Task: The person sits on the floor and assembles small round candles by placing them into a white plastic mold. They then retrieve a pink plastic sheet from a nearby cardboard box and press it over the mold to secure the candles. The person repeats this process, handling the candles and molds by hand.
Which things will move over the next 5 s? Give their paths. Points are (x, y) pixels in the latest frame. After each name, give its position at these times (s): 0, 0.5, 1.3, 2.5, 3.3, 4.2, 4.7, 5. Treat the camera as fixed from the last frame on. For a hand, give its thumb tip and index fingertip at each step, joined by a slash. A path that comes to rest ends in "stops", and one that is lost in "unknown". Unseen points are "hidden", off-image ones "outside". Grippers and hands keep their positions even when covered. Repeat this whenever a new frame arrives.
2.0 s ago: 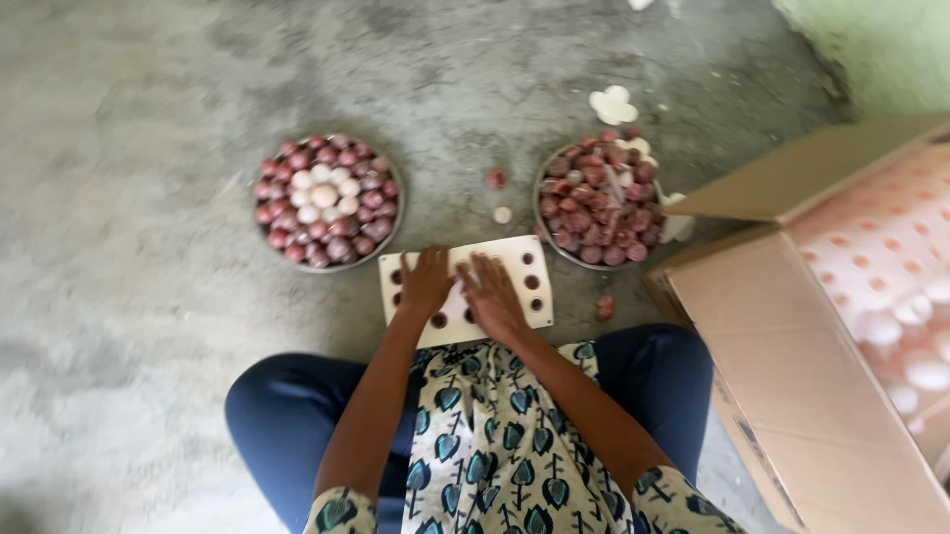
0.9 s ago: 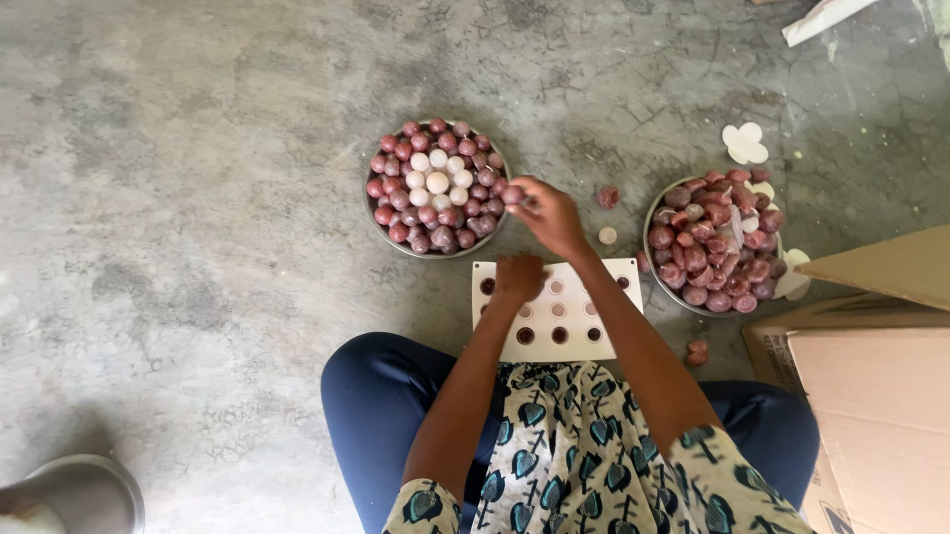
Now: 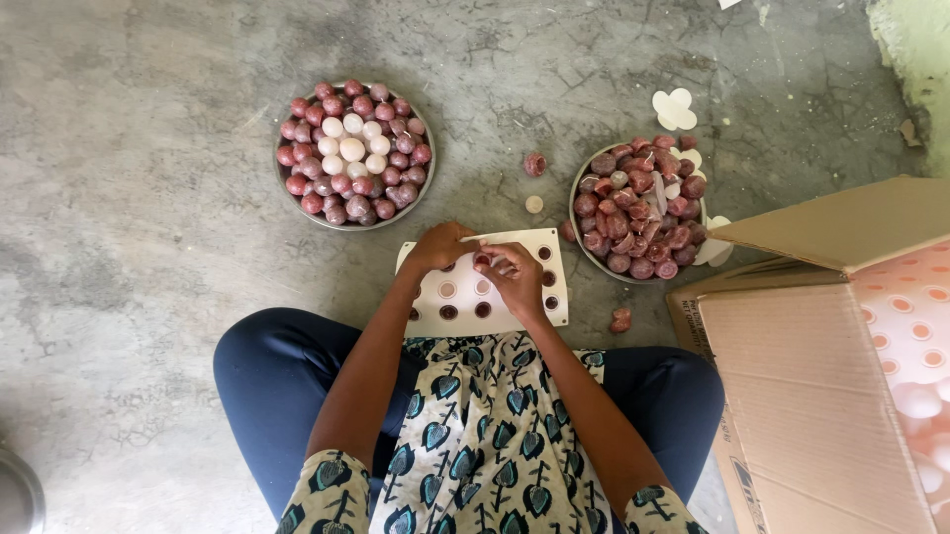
left hand: (484, 244)/(474, 258) (484, 242)/(481, 248) (476, 270)/(478, 262) (472, 278)/(465, 254) (476, 273)/(474, 243) (483, 259)/(482, 247) stops
right hand: (478, 268)/(484, 250) (477, 270)/(483, 256) (478, 279)/(492, 264) (480, 275)/(493, 260) (478, 264)/(496, 254) (485, 276)/(502, 246) (477, 271)/(506, 267) (481, 278)/(500, 264)

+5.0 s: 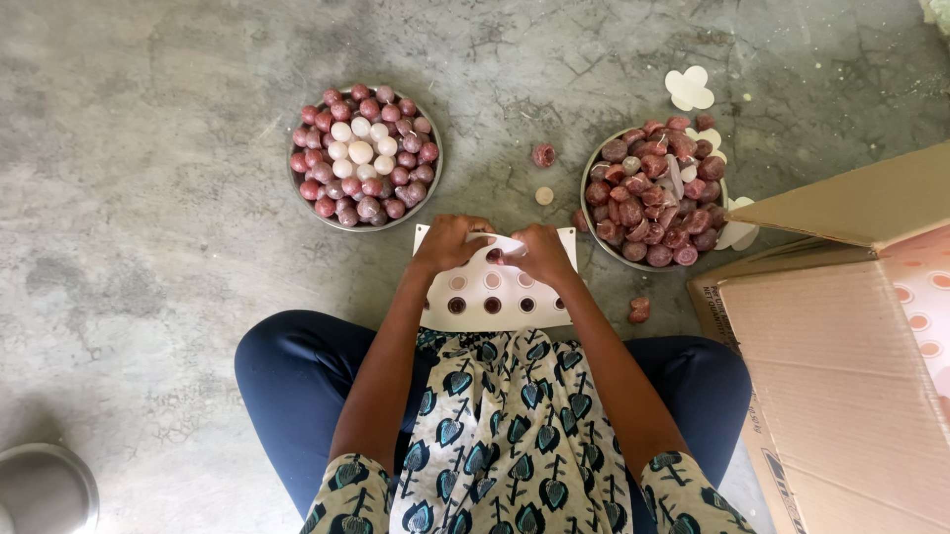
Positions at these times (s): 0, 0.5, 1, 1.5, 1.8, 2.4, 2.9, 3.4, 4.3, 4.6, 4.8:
dark red round candle: hidden hidden hidden hidden hidden hidden hidden (362, 179) (518, 253) stops
left hand: (494, 240)/(491, 238) (492, 242)/(488, 240) (491, 239)/(486, 234) (495, 253)/(483, 256) (494, 248)/(482, 257) (494, 249)/(493, 247) (500, 258)/(503, 241) (511, 238)/(509, 228) (511, 238)/(513, 236) stops
right hand: (495, 265)/(515, 250) (491, 259)/(507, 246) (501, 262)/(508, 237) (503, 268)/(512, 247) (499, 268)/(510, 246) (499, 262)/(514, 261) (516, 244)/(503, 224) (374, 182)/(350, 166) (509, 267)/(514, 245) (513, 269)/(518, 252) (515, 267)/(517, 254)

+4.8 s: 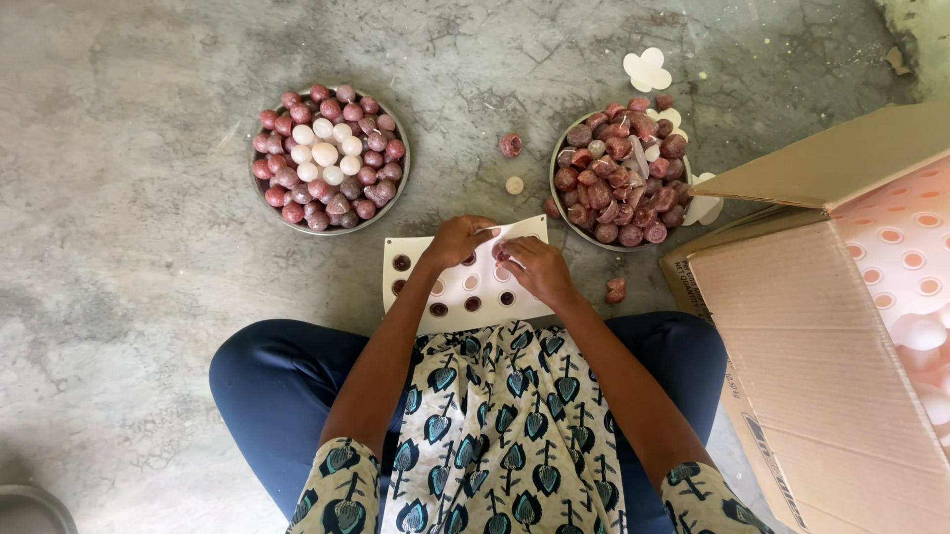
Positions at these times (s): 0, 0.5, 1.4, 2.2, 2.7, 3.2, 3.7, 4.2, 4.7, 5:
white silicone mold with round cavities: (471, 279) (470, 276) (469, 285) (477, 288) (475, 286) (473, 293) (470, 294) stops
left hand: (497, 232)/(496, 231) (496, 228)/(496, 232) (500, 260)/(498, 235) (499, 262)/(481, 246) (501, 259)/(486, 248) (499, 261)/(486, 246) (489, 265)/(479, 248) (476, 260)/(483, 253) stops
right hand: (500, 263)/(500, 250) (499, 258)/(504, 244) (500, 262)/(505, 217) (507, 258)/(517, 253) (512, 259)/(515, 237) (509, 259)/(514, 254) (499, 270)/(513, 262) (491, 261)/(501, 254) (488, 264)/(506, 253) (490, 253)/(501, 247)

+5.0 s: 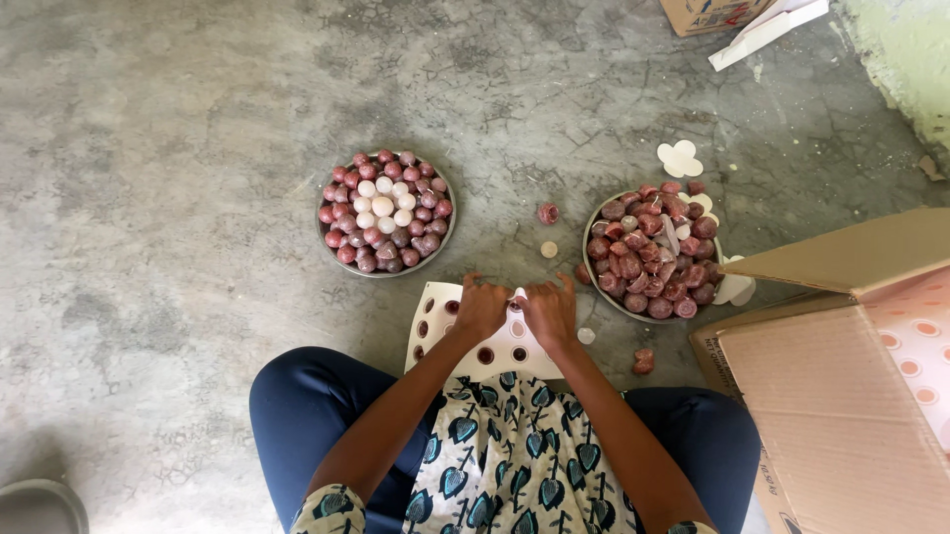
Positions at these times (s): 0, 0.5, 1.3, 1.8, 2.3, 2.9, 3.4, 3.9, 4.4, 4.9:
white silicone mold with round cavities: (490, 332) (489, 334) (481, 331) (489, 333) (487, 335) (481, 331) (492, 328) (514, 316) (511, 302) (515, 301)
dark red round candle: hidden hidden hidden hidden (386, 214) (537, 306) (512, 323) (491, 316) (494, 302) (493, 300)
left hand: (501, 302)/(511, 301) (506, 301)/(511, 299) (506, 302)/(509, 304) (522, 302)/(513, 292) (516, 293)/(514, 286) (473, 281)/(470, 261) (464, 319)/(441, 325) (491, 292)/(479, 294) (487, 296)/(484, 288) (487, 305)/(490, 292)
right hand: (516, 300)/(527, 295) (525, 305)/(529, 298) (523, 303)/(524, 301) (409, 252)/(404, 242) (383, 220)/(386, 205) (534, 311)/(538, 298) (509, 329)/(509, 312) (490, 326)/(493, 306) (494, 310)/(499, 292) (489, 309)/(496, 290)

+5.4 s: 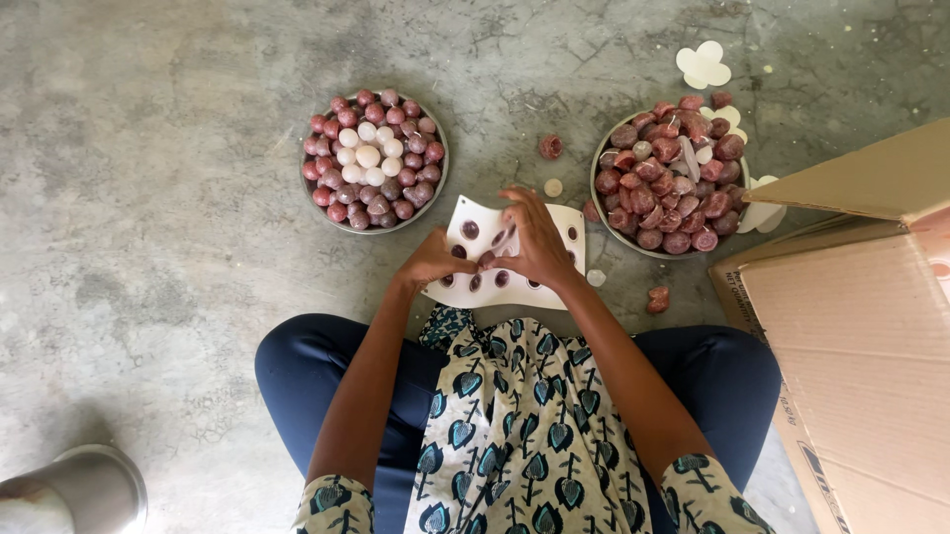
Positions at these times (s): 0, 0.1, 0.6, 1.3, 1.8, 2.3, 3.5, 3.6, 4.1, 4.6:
left hand: (479, 272)/(479, 246) (477, 275)/(478, 253) (485, 269)/(455, 257) (487, 268)/(464, 256) (488, 259)/(470, 254) (488, 263)/(469, 256) (490, 263)/(475, 258) (488, 266)/(472, 261) (486, 263)/(463, 252) (448, 261)/(439, 256)
right hand: (484, 264)/(502, 219) (485, 268)/(500, 212) (488, 263)/(518, 245) (494, 262)/(496, 226) (485, 256)/(503, 222) (491, 270)/(497, 225) (486, 259)/(504, 223) (487, 261)/(501, 229) (489, 257)/(505, 205) (425, 192)/(414, 181)

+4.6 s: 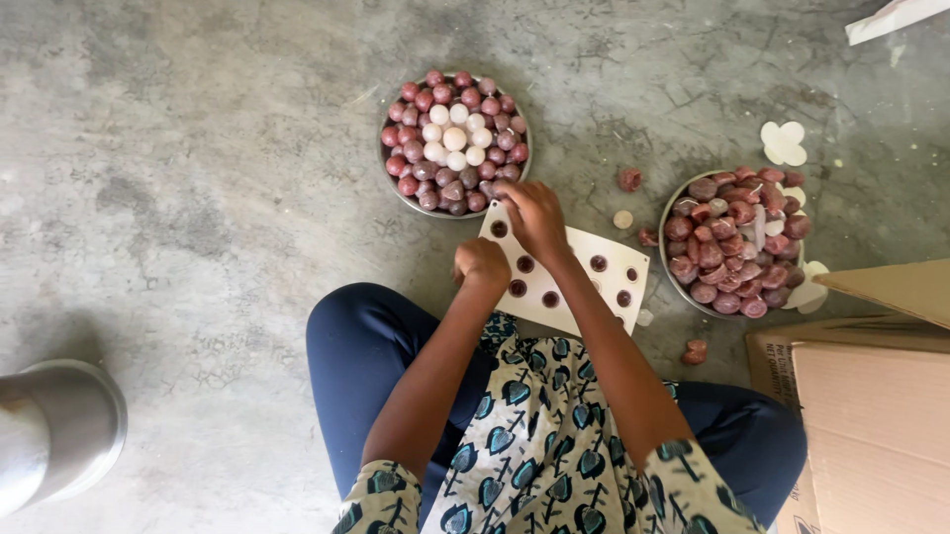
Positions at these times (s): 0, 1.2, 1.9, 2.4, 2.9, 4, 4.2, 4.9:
white silicone mold with round cavities: (561, 271) (565, 285) (572, 286) (573, 279) (576, 280) (585, 290) stops
dark red round candle: (491, 190) (595, 264) (583, 284) (587, 285) (587, 284) (593, 288) stops
left hand: (493, 271)/(483, 264) (520, 282)/(491, 266) (567, 297)/(559, 290) (568, 289)/(571, 283) (571, 289)/(577, 281) (587, 297)/(582, 290) stops
right hand: (506, 201)/(500, 188) (594, 270)/(597, 262) (583, 283)/(584, 273) (580, 293)/(582, 275) (587, 292)/(585, 273) (598, 280)/(609, 249) (602, 291)/(604, 263) (589, 290)/(601, 277)

